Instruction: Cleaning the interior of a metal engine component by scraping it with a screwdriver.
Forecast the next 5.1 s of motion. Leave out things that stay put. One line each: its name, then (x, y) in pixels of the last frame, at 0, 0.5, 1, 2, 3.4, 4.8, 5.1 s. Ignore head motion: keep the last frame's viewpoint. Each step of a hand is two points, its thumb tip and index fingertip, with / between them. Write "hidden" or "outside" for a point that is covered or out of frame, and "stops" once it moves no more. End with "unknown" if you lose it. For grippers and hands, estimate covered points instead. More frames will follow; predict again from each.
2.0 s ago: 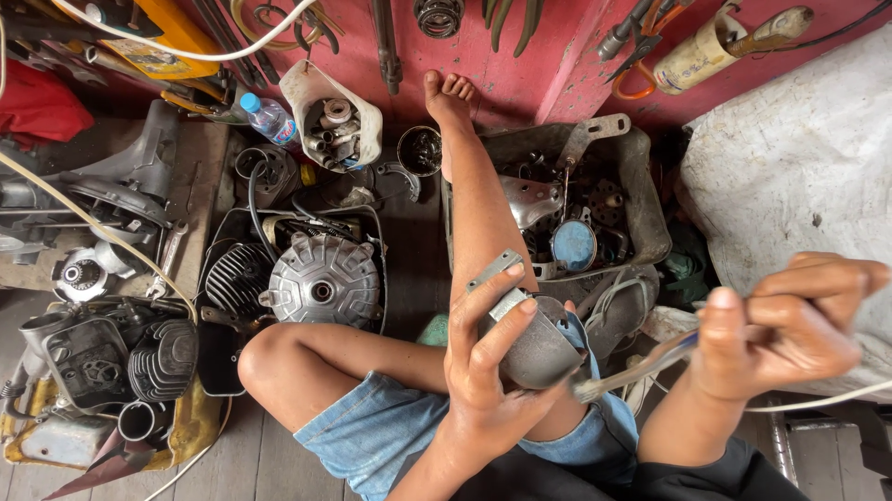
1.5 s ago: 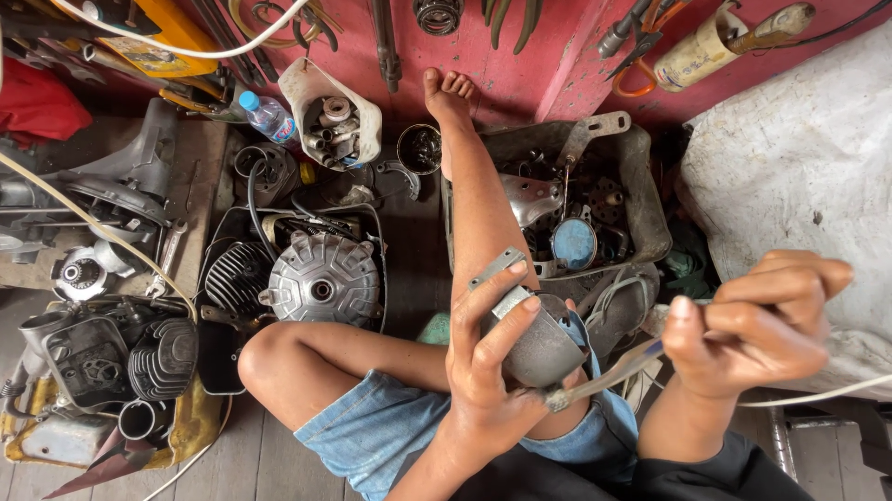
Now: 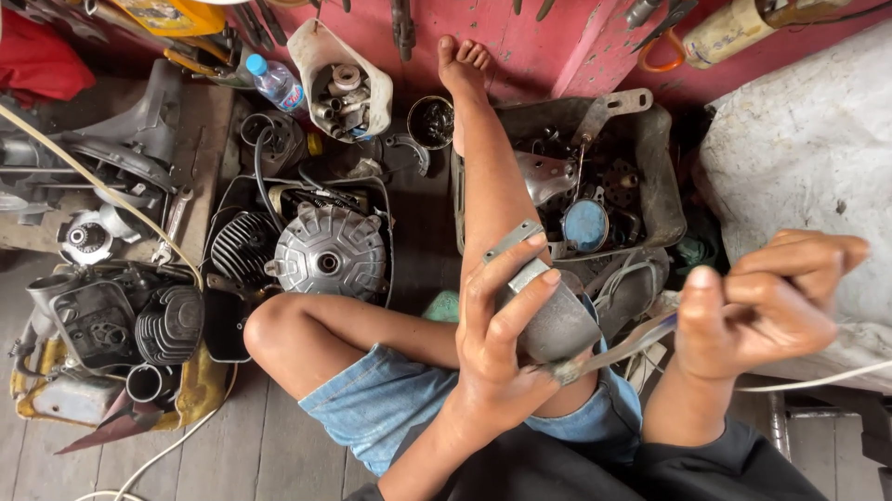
blue-handled toothbrush: (634, 342) (680, 323) (629, 368) (677, 337) (679, 294) (605, 358) (671, 352)
left hand: (595, 338)/(556, 279) (594, 321)/(552, 280) (593, 327)/(557, 276) (598, 321)/(552, 281) (589, 302)/(549, 274) (603, 338)/(557, 281) (588, 306)/(551, 278)
right hand: (698, 265)/(720, 314) (796, 257)/(795, 313) (716, 287)/(729, 333) (812, 287)/(794, 331) (783, 242)/(773, 292) (677, 283)/(699, 328) (760, 284)/(763, 319)

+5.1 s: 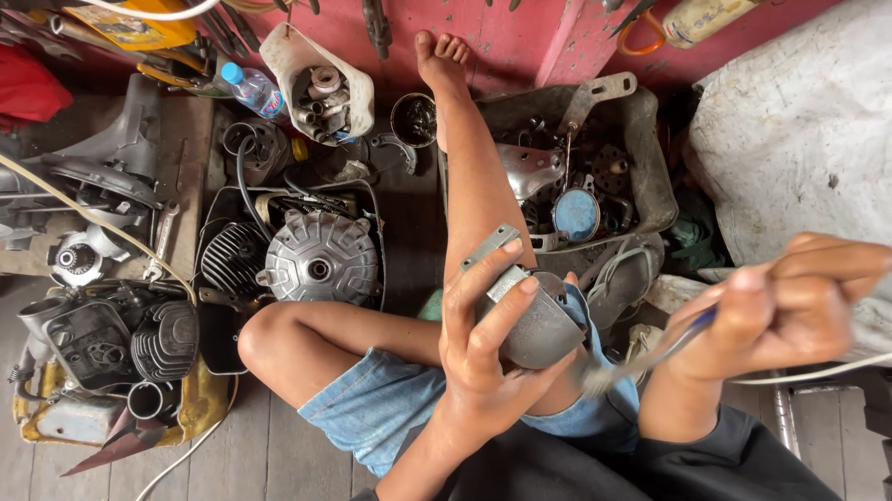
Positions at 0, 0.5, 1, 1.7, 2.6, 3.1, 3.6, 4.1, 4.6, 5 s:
blue-handled toothbrush: (662, 349) (597, 349) (637, 320) (613, 338) (649, 323) (674, 316) (617, 355) (650, 325) (680, 320) (662, 346)
left hand: (575, 307)/(529, 283) (578, 308)/(528, 282) (583, 302)/(532, 281) (580, 303)/(539, 282) (594, 331)/(540, 282) (577, 313)/(532, 286) (584, 333)/(538, 286) (592, 318)/(541, 286) (574, 313)/(535, 287) (573, 321)/(537, 287)
right hand: (750, 276)/(755, 311) (659, 273)/(689, 323) (715, 247)/(736, 297) (685, 259)/(704, 312) (726, 248)/(723, 290) (771, 244)/(755, 281) (691, 276)/(718, 322) (730, 248)/(740, 293) (774, 252)/(759, 292) (756, 260)/(753, 305)

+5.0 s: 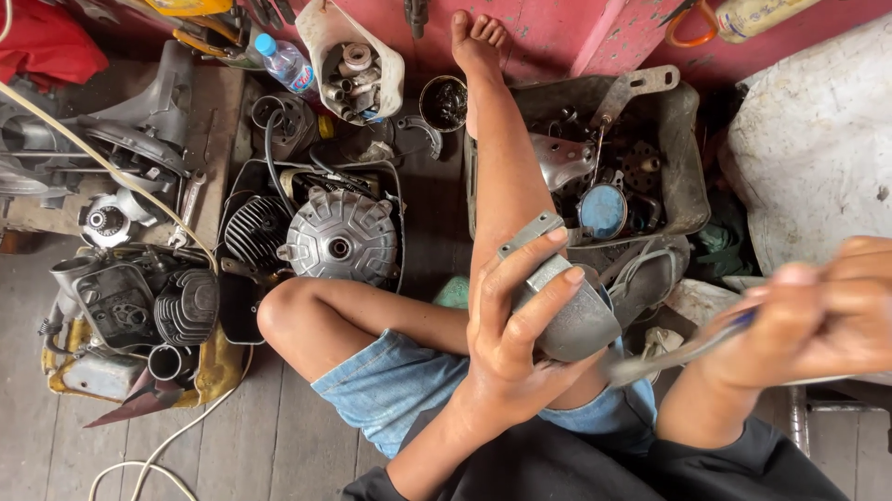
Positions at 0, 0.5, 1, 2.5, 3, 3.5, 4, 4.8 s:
blue-handled toothbrush: (694, 348) (670, 342) (713, 300) (704, 325) (654, 342) (738, 315) (664, 352) (699, 311)
left hand: (605, 315)/(576, 277) (611, 327)/(581, 273) (610, 316)/(577, 278) (607, 313)/(575, 280) (619, 324)/(582, 273) (605, 303)/(579, 278) (614, 331)/(582, 280) (613, 313)/(586, 280)
right hand: (809, 265)/(799, 312) (748, 256)/(757, 300) (833, 230)/(810, 280) (837, 271)/(815, 306) (746, 269)/(765, 320) (859, 244)/(836, 290) (755, 272)/(768, 323) (799, 234)/(791, 286)

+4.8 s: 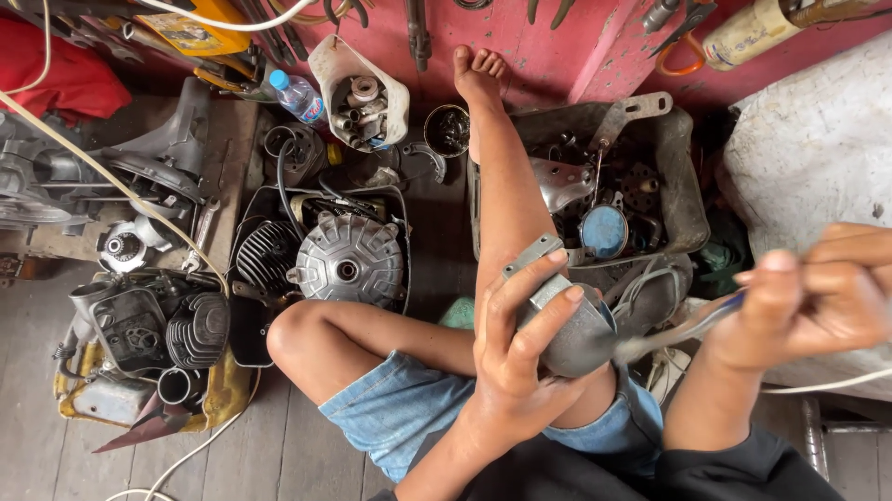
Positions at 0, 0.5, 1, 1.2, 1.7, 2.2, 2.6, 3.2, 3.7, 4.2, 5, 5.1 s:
blue-handled toothbrush: (691, 326) (670, 378) (694, 322) (641, 363) (691, 326) (721, 377) (663, 365) (737, 312) (703, 382) (680, 349) (690, 326) (740, 329)
left hand: (606, 328)/(576, 295) (600, 332)/(569, 296) (607, 334)/(575, 293) (609, 348)/(575, 296) (603, 338)/(575, 294) (606, 335)/(573, 296) (615, 346)/(578, 293) (606, 336)/(575, 297) (601, 335)/(570, 300) (616, 350)/(583, 295) (613, 340)/(578, 294) (605, 335)/(572, 299)
right hand: (781, 250)/(778, 301) (760, 299)/(773, 338) (787, 246)/(796, 301) (717, 281)/(744, 336) (774, 249)/(790, 299) (842, 288)/(825, 302) (750, 287)/(766, 321) (867, 262)/(830, 283) (798, 287)/(802, 318) (759, 278)/(776, 317) (766, 246)/(794, 294) (837, 245)/(826, 285)

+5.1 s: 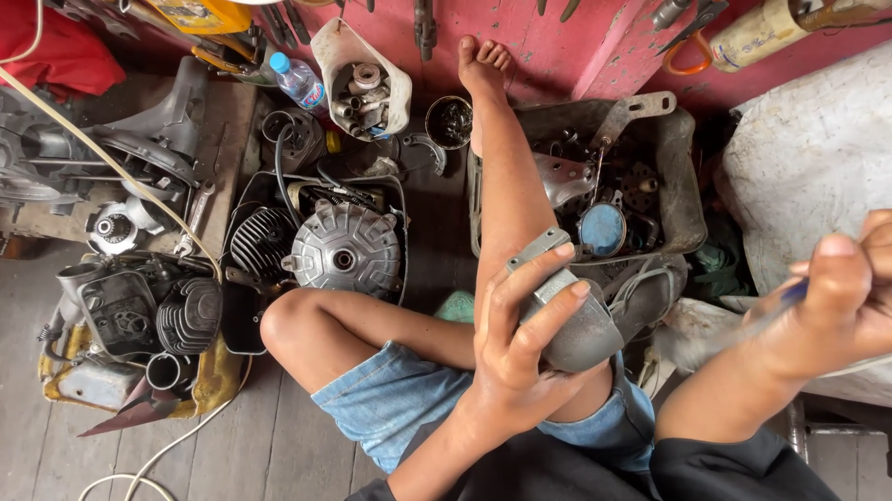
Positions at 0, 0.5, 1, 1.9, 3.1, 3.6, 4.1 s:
gray metal engine housing: (573, 324) (576, 321) (577, 321) (576, 322) (567, 310) (555, 307) (517, 297)
blue-handled toothbrush: (746, 327) (709, 332) (643, 273) (583, 266) (577, 219) (557, 220) (505, 223)
left hand: (611, 330)/(582, 292) (615, 329)/(586, 287) (616, 327)/(589, 285) (607, 331)/(583, 288) (605, 310)/(573, 273) (598, 311)/(552, 263) (567, 306)/(498, 252)
right hand: (849, 244)/(835, 285) (760, 239)/(781, 281) (674, 221)/(658, 189) (606, 217)/(640, 173) outside unknown

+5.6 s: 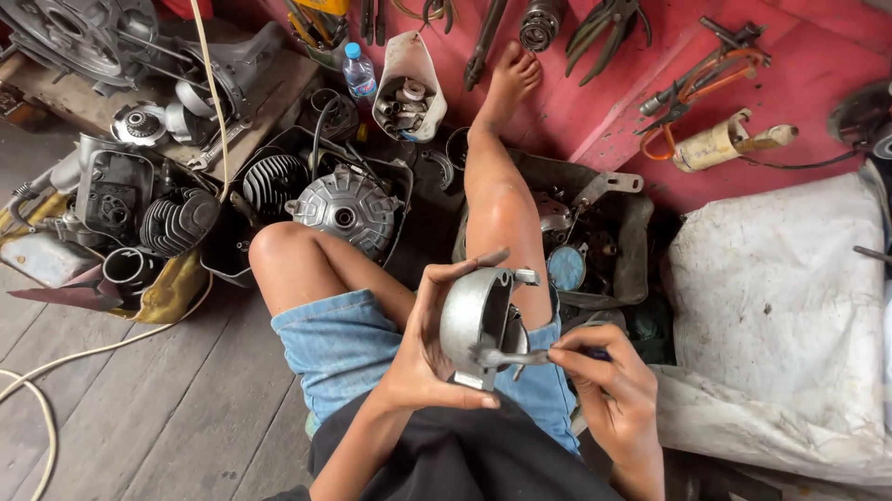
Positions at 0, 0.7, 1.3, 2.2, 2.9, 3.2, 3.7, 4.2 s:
gray metal engine housing: (482, 326) (490, 339) (510, 331) (501, 326) (509, 337) (513, 333) (506, 317) (511, 320)
blue-handled toothbrush: (541, 356) (559, 358) (585, 357) (601, 329) (620, 319) (609, 339) (602, 327) (563, 359)
left hand: (495, 407)/(477, 269) (500, 414)/(512, 271) (529, 410)/(537, 267) (517, 374)/(509, 251) (530, 379)/(504, 303) (532, 380)/(511, 298) (533, 357)/(498, 282) (526, 362)/(514, 283)
right hand: (564, 359)/(556, 348) (589, 366)/(577, 351) (616, 359)/(603, 352) (618, 339)/(612, 331) (651, 338)/(645, 332) (637, 352)/(627, 334) (607, 344)/(598, 324) (595, 360)/(585, 347)

